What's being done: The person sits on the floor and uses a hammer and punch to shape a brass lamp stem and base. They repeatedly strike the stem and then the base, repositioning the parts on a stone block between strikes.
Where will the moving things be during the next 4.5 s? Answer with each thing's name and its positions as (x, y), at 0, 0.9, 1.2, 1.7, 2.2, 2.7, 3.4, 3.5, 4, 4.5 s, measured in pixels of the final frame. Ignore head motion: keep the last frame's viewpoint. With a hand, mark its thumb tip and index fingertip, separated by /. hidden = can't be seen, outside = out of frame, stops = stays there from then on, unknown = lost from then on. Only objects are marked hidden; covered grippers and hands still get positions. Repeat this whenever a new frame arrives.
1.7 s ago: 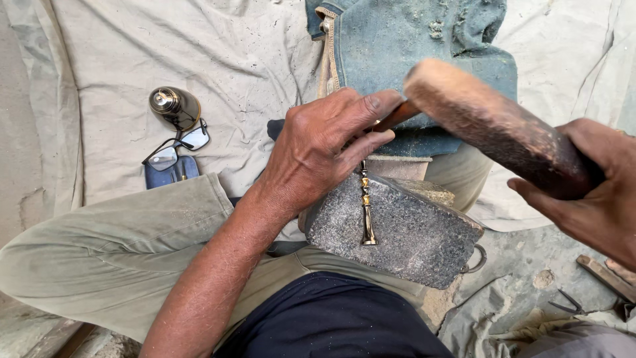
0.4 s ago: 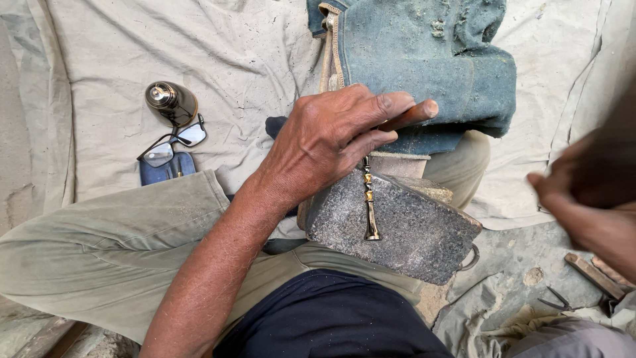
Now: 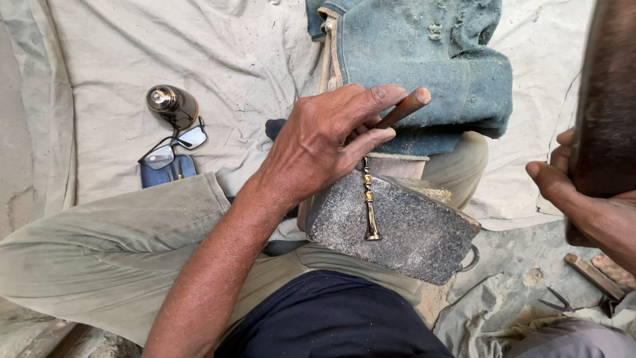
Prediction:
wooden bat-shaped mallet: (608, 109) (467, 213) (437, 226) (437, 226) (437, 226) (437, 226) (437, 226) (437, 226) (490, 219) (579, 112)
rusty metal punch: (399, 111) (380, 256) (365, 243) (345, 250) (337, 252) (347, 258) (342, 247) (342, 217) (341, 94) (366, 106)
brass lamp stem with round base: (368, 187) (360, 175) (352, 169) (345, 167) (344, 169) (352, 172) (365, 178) stops
left hand: (387, 136)/(399, 90) (393, 243)/(380, 212) (362, 206)/(366, 180) (340, 228)/(344, 189) (337, 239)/(342, 193) (347, 251)/(348, 203) (327, 229)/(359, 200) (287, 191)/(306, 163) (357, 121)/(351, 84) (377, 134)/(374, 86)
right hand: (531, 179)/(535, 187) (457, 222)/(458, 196) (446, 237)/(466, 217) (388, 271)/(414, 211) (434, 213)/(473, 152) (451, 91)/(490, 43) (559, 267)/(612, 246) (503, 230)/(531, 213) (471, 246)/(511, 208) (538, 174)/(553, 151)

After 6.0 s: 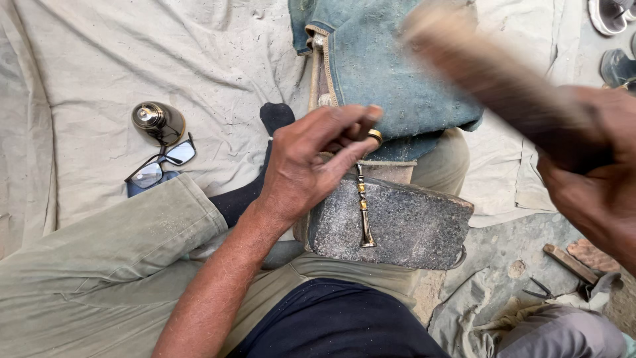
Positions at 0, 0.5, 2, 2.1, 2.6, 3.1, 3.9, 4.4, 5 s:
wooden bat-shaped mallet: (512, 94) (487, 53) (519, 123) (601, 153) (490, 134) (524, 121) (551, 111) (507, 126) (548, 103)
rusty metal punch: (366, 123) (355, 114) (371, 123) (383, 123) (417, 126) (411, 125) (409, 121) (406, 117) (399, 117)
left hand: (374, 149)/(374, 113) (370, 136)/(350, 100) (376, 145)/(387, 108) (386, 144)/(397, 110) (395, 138)/(419, 114) (390, 141)/(416, 112) (389, 137)/(413, 105) (389, 133)/(404, 103) (385, 134)/(398, 97)
right hand: (552, 143)/(544, 112) (550, 106)/(543, 61) (533, 164)/(552, 142) (521, 170)/(548, 145) (480, 167)/(495, 161) (485, 163)/(491, 148) (502, 158)/(512, 146) (516, 151)/(519, 139) (526, 144)/(536, 121)

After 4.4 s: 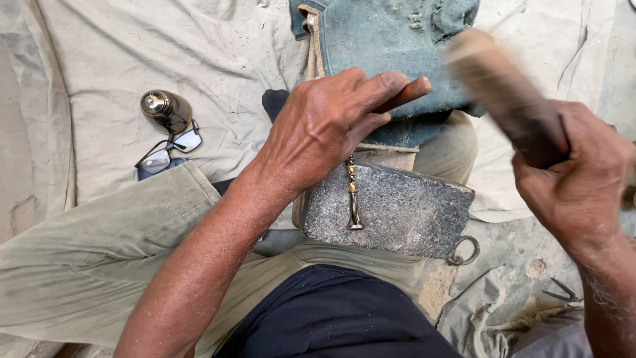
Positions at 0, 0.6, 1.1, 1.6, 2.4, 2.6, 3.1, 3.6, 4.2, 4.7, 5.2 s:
wooden bat-shaped mallet: (512, 104) (554, 75) (481, 90) (515, 45) (429, 69) (415, 76) (412, 69) (426, 158) stops
rusty metal punch: (401, 96) (393, 95) (374, 98) (366, 97) (348, 100) (343, 105) (328, 101) (306, 130) (319, 130) (321, 130) (292, 108)
left hand: (385, 114)/(398, 81) (380, 115)/(391, 74) (377, 117)/(377, 70) (369, 121)/(368, 77) (356, 120)/(347, 90) (358, 115)/(343, 96) (340, 115)/(318, 88) (316, 147)/(309, 116) (323, 146)/(320, 118) (326, 144)/(325, 121) (314, 123)/(305, 105)
right hand: (524, 133)/(527, 119) (533, 124)/(542, 97) (536, 118)/(552, 90) (538, 110)/(552, 71) (528, 104)/(516, 63) (517, 100)/(507, 57) (531, 112)/(527, 77) (454, 228)/(464, 215) (354, 218)/(345, 206) (348, 217)/(362, 206) (466, 239)/(486, 222)

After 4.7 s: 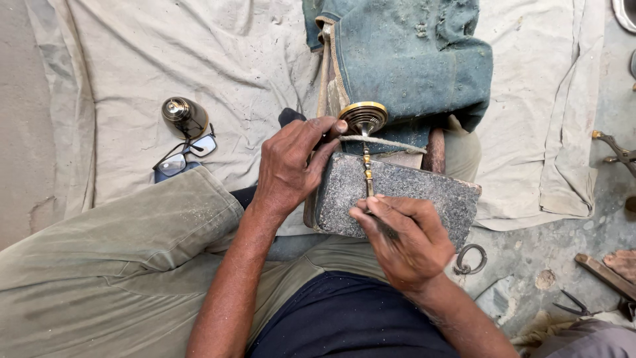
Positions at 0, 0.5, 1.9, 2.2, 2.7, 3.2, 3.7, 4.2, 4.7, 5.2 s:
wooden bat-shaped mallet: (435, 154) (435, 154) (493, 77) (509, 95) (565, 85) (503, 70) (568, 101) (562, 115) (510, 127) (519, 125)
rusty metal punch: (334, 131) (307, 110) (402, 102) (399, 106) (382, 100) (382, 98) (403, 109) (404, 113) (421, 115) (426, 112)
left hand: (338, 145)/(338, 122) (328, 124)/(320, 107) (387, 127)/(399, 85) (384, 133)/(393, 91) (384, 126)/(383, 82) (381, 128)/(382, 84) (383, 131)/(403, 88) (385, 133)/(405, 94) (397, 125)/(421, 97) (402, 119)/(424, 98)
right hand: (359, 214)/(374, 202) (474, 239)/(494, 220) (491, 135)/(491, 117) (500, 151)/(503, 126) (525, 142)/(531, 119) (533, 116)/(528, 97) (531, 159)/(541, 141) (506, 163)/(521, 137) (508, 170)/(522, 167) (506, 166)/(520, 153)

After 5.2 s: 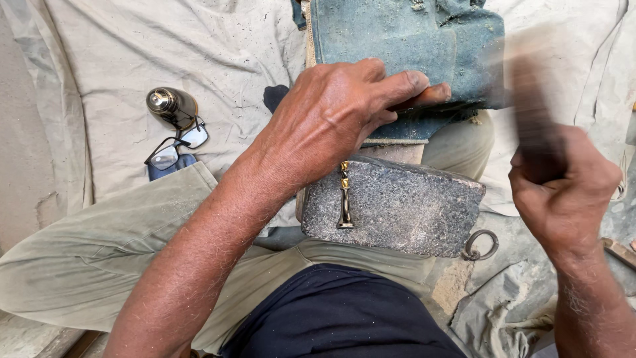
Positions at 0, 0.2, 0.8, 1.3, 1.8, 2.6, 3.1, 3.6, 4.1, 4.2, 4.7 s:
wooden bat-shaped mallet: (535, 111) (540, 105) (522, 95) (571, 72) (523, 78) (500, 61) (516, 13) (463, 50) outside outside (438, 153)
rusty metal punch: (422, 98) (417, 90) (405, 87) (400, 83) (399, 83) (376, 87) (356, 83) (347, 88) (312, 87) (289, 95) (312, 127)
left hand: (396, 107)/(419, 83) (394, 107)/(408, 77) (388, 108)/(407, 65) (384, 106)/(393, 65) (382, 108)/(390, 66) (375, 109)/(369, 69) (367, 104)/(350, 61) (363, 108)/(343, 69) (335, 105)/(305, 65) (317, 110)/(280, 72) (318, 145)/(319, 112)
right hand: (520, 154)/(537, 139) (515, 151)/(529, 136) (528, 142)/(539, 121) (538, 126)/(549, 108) (559, 123)/(576, 98) (563, 97)/(578, 65) (552, 73)/(559, 36) (567, 69)/(562, 42) (586, 56)/(613, 7) (572, 104)/(611, 61) (403, 251)/(415, 240)

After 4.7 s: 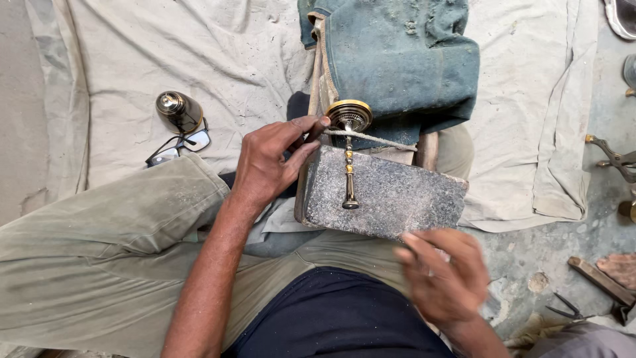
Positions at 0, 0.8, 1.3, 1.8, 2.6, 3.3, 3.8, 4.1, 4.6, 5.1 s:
wooden bat-shaped mallet: (427, 154) (427, 154) (427, 154) (506, 187) (450, 143) (284, 192) (489, 143) (468, 128) (431, 120) (364, 110)
rusty metal punch: (316, 130) (319, 135) (282, 109) (323, 95) (354, 133) (343, 133) (379, 92) (374, 79) (360, 71) (348, 80)
brass lamp stem with round base: (349, 155) (355, 156) (353, 155) (353, 155) (353, 155) (351, 158) (378, 148) (376, 128) (366, 123) (355, 141)
left hand: (320, 148)/(323, 117) (320, 144)/(322, 126) (296, 120)/(289, 96) (337, 114)/(330, 84) (343, 144)/(358, 128) (338, 143)/(350, 126) (357, 102)/(384, 83) (359, 87)/(366, 75) (338, 93)/(347, 63) (341, 117)/(341, 97)
right hand: (395, 247)/(407, 233) (352, 201)/(368, 189) (473, 226)/(489, 202) (477, 244)/(500, 202) (398, 228)/(403, 201) (335, 232)/(354, 201) (401, 194)/(404, 177) (430, 153)/(418, 148) (380, 136)/(390, 119) (350, 181)/(369, 163)

